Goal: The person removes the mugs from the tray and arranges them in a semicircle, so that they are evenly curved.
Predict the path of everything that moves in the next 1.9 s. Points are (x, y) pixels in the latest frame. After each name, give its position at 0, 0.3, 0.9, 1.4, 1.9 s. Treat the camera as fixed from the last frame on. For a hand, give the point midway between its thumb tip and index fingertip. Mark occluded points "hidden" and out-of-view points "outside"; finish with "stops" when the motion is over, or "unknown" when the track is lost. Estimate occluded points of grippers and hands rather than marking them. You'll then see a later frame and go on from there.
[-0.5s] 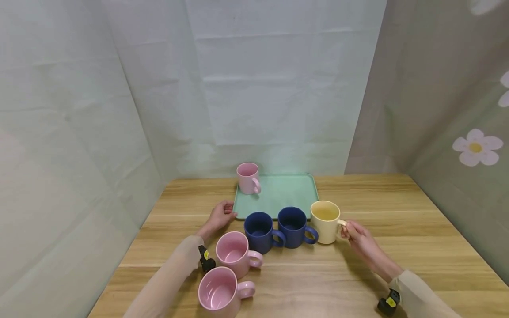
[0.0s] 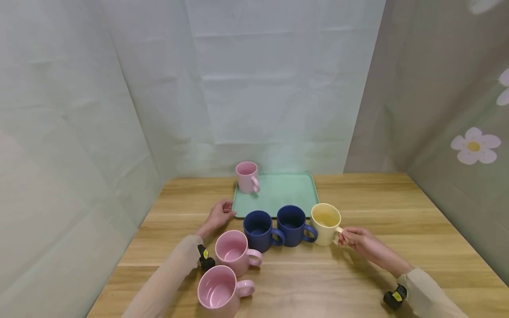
yellow mug: (325, 224) (326, 225) (332, 230) (334, 240) (334, 240)
right hand: (333, 238) (333, 230) (338, 248) (346, 259) unknown

